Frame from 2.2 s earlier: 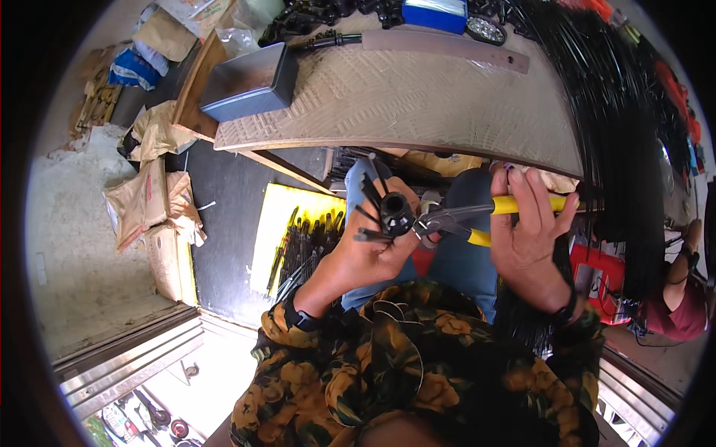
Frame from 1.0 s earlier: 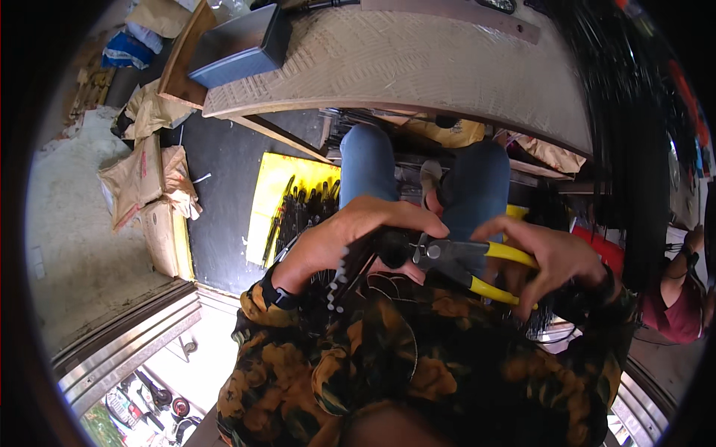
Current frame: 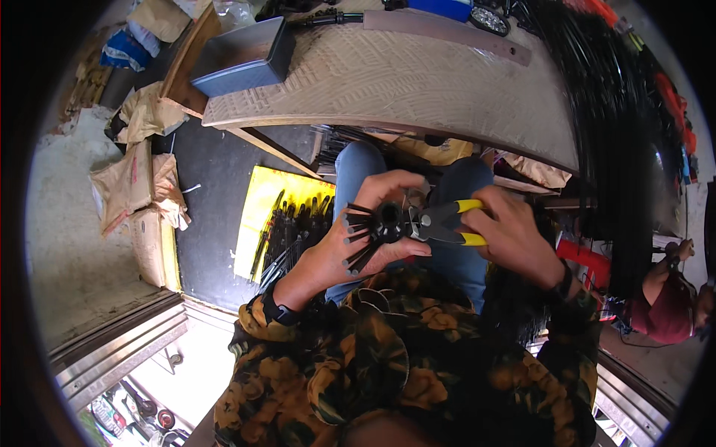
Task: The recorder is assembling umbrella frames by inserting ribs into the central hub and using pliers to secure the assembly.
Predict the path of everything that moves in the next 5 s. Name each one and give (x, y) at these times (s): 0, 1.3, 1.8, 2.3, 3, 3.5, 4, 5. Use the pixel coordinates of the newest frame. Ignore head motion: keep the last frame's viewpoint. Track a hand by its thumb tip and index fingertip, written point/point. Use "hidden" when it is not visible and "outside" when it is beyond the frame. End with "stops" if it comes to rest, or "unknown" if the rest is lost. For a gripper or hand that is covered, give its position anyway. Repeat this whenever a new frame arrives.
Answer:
yellow-handled pliers: (456, 222) (446, 231) (446, 210) (442, 206) (436, 203) (424, 234) (430, 201) (524, 32)
black umbrella rib bundle with hub: (383, 225) (338, 220) (340, 215) (335, 180) (350, 177) (361, 161) (327, 171) (315, 171)
left hand: (429, 269)/(414, 179) (394, 256)/(390, 191) (399, 242)/(389, 189) (326, 193)/(389, 164) (338, 190)/(389, 158) (326, 149)/(394, 168) (297, 176)/(372, 172) (300, 173)/(336, 124)
right hand: (469, 230)/(461, 214) (468, 247)/(474, 201) (481, 216)/(468, 190) (466, 222)/(449, 197) (448, 215)/(435, 186) (475, 244)/(443, 283) (445, 220)/(444, 208) (502, 56)/(501, 53)

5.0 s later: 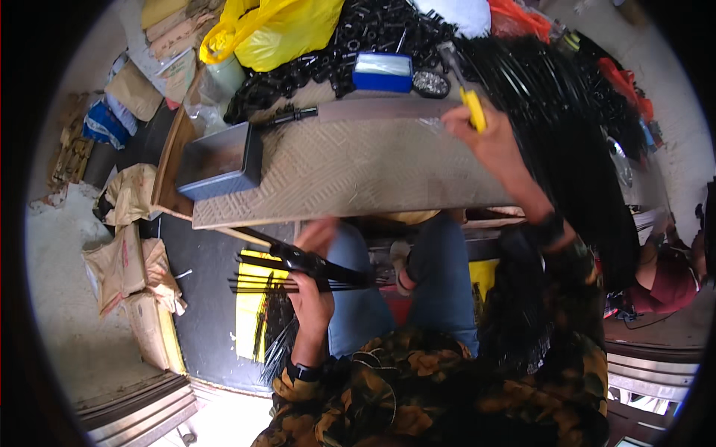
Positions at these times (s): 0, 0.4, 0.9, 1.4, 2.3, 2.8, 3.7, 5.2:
yellow-handled pliers: (467, 94) (443, 65) (452, 48) (428, 215) (463, 259) (449, 274) (416, 275) (426, 288)
black umbrella rib bundle with hub: (304, 269) (321, 254) (321, 258) (355, 272) (376, 288) (362, 288) (309, 285) (326, 292)
left hand: (293, 276)/(315, 223) (312, 256)/(338, 228) (312, 260)/(339, 232) (355, 284)/(390, 255) (372, 308)/(400, 271) (358, 305)/(386, 277) (306, 296)/(354, 265) (311, 307)/(370, 286)
right hand: (450, 125)/(449, 121) (444, 85)/(455, 81) (452, 73)/(463, 71) (397, 258)/(395, 246) (402, 296)/(406, 283) (380, 300)/(391, 286) (441, 272)/(421, 260) (460, 297)/(449, 284)

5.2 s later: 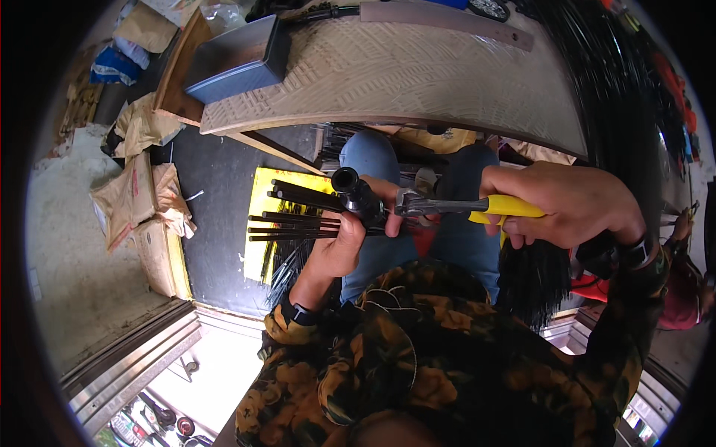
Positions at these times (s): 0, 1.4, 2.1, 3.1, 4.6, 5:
yellow-handled pliers: (479, 208) (502, 66) stops
black umbrella rib bundle with hub: (347, 205) (480, 149) (425, 144) (399, 119) (492, 116) (489, 113)
small black notched hub cap: hidden hidden hidden (385, 38) (517, 90) (517, 98)
left hand: (327, 221)/(400, 204) (414, 201)/(407, 177) (428, 152)/(424, 127) (416, 130)/(408, 94) (518, 127)/(513, 101) (497, 127)/(489, 91)
right hand: (506, 229)/(495, 211) (444, 154)/(432, 161) (433, 157)/(446, 151) (399, 29)/(384, 15) (520, 119)/(529, 86) (513, 101)/(520, 81)

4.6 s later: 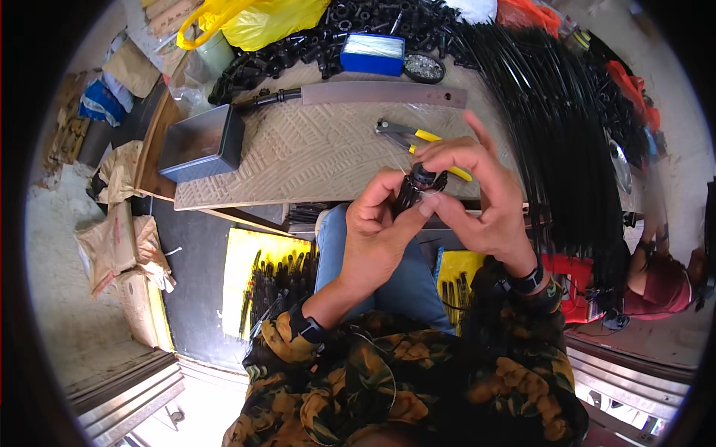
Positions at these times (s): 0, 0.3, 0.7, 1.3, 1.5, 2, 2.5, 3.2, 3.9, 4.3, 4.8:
yellow-handled pliers: (418, 141) (418, 141) (418, 141) (418, 141) (418, 141) (418, 141) (418, 141) (418, 141) (418, 141) (418, 141) (435, 135)
black umbrella rib bundle with hub: (404, 201) (399, 201) (397, 222) (389, 232) (385, 235) (354, 264) (334, 271) (322, 247) (319, 285) (333, 283) (341, 289)
small black notched hub cap: (423, 175) (423, 183) (414, 183) (404, 189) (387, 208) (343, 235) (325, 281) (304, 237) (299, 285) (305, 276) (328, 279)
left hand: (430, 206)/(423, 184) (408, 211)/(399, 179) (400, 208)/(392, 170) (392, 212)/(390, 178) (377, 230)/(381, 197) (332, 251)/(336, 222) (316, 295)/(329, 273) (313, 253)/(304, 223) (322, 294)/(305, 270) (350, 301)/(335, 264) (317, 304)/(353, 273)
right hand: (430, 200)/(432, 170) (422, 185)/(421, 169) (418, 190)/(407, 167) (405, 204)/(411, 156) (401, 228)/(402, 208) (344, 260)/(359, 241) (342, 306)/(345, 275) (310, 256)/(317, 225) (331, 275)/(322, 270) (358, 255)/(349, 238) (430, 151)/(447, 144)

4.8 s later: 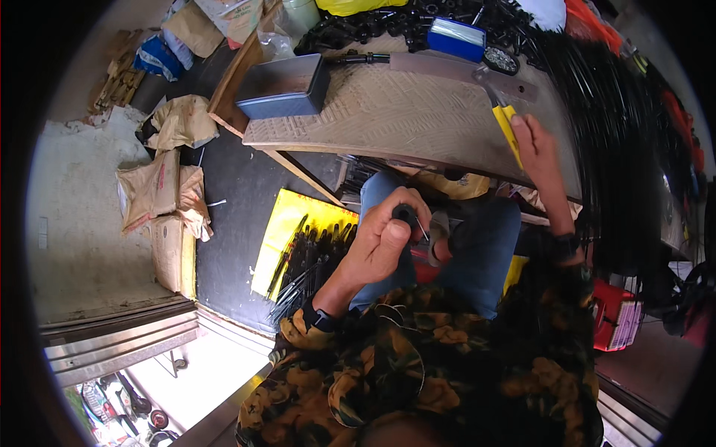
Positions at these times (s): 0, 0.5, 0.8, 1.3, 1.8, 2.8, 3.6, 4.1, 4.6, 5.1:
yellow-handled pliers: (506, 116) (471, 160) (497, 198) (490, 258) (484, 230) (470, 308) (503, 228) (487, 222) (492, 209) (496, 200)
black umbrella rib bundle with hub: (414, 227) (418, 232) (408, 217) (405, 257) (421, 249) (424, 273) (424, 243) (419, 223) (423, 213) (419, 209)
small black notched hub cap: (403, 215) (408, 216) (400, 199) (403, 249) (411, 247) (412, 271) (415, 240) (410, 221) (413, 212) (411, 204)
left hand: (395, 230)/(422, 220) (404, 230)/(419, 226) (388, 206)/(420, 209) (428, 296)/(438, 215) (445, 279)/(445, 222) (429, 310)/(455, 266) (438, 275)/(443, 202) (440, 247)/(442, 195) (443, 242)/(447, 179) (442, 232)/(446, 178)
right hand: (499, 131)/(514, 128) (444, 220)/(440, 205) (502, 196)/(500, 166) (502, 264)/(507, 243) (512, 229)/(499, 211) (486, 301)/(461, 276) (520, 212)/(517, 193) (496, 216)/(499, 200) (509, 207)/(505, 191) (517, 189)/(512, 179)

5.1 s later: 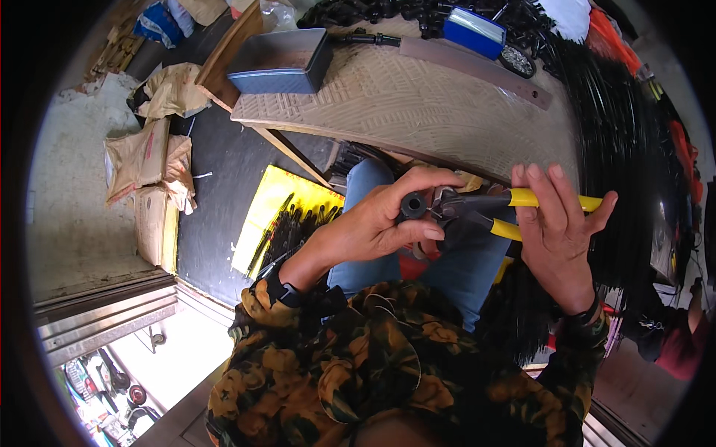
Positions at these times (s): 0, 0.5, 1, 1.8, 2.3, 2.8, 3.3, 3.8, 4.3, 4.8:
yellow-handled pliers: (502, 212) (500, 210) (480, 217) (473, 214) (536, 115) (520, 53) (515, 47) (499, 104) (487, 185) (529, 233)
black umbrella rib bundle with hub: (421, 212) (426, 204) (423, 208) (420, 209) (400, 205) (403, 224) (398, 220) (417, 211) (438, 231) (454, 253)
small black notched hub cap: (413, 206) (420, 197) (419, 196) (413, 193) (392, 194) (397, 213) (391, 205) (409, 188) (431, 214) (451, 240)
left hand: (444, 241)/(453, 182) (450, 228)/(454, 175) (419, 213)/(448, 180) (414, 202)/(436, 176) (392, 198)/(411, 176) (401, 222)/(424, 202) (390, 211)/(412, 197) (403, 186)/(437, 161) (428, 218)/(453, 199) (449, 249)/(468, 234)
right hand: (524, 203)/(521, 193) (524, 208)/(518, 182) (488, 221)/(482, 191) (476, 221)/(479, 199) (517, 140)/(512, 137) (516, 70)/(526, 68) (515, 65)/(519, 59) (488, 137)/(496, 119) (458, 202)/(481, 195) (461, 251)/(470, 243)

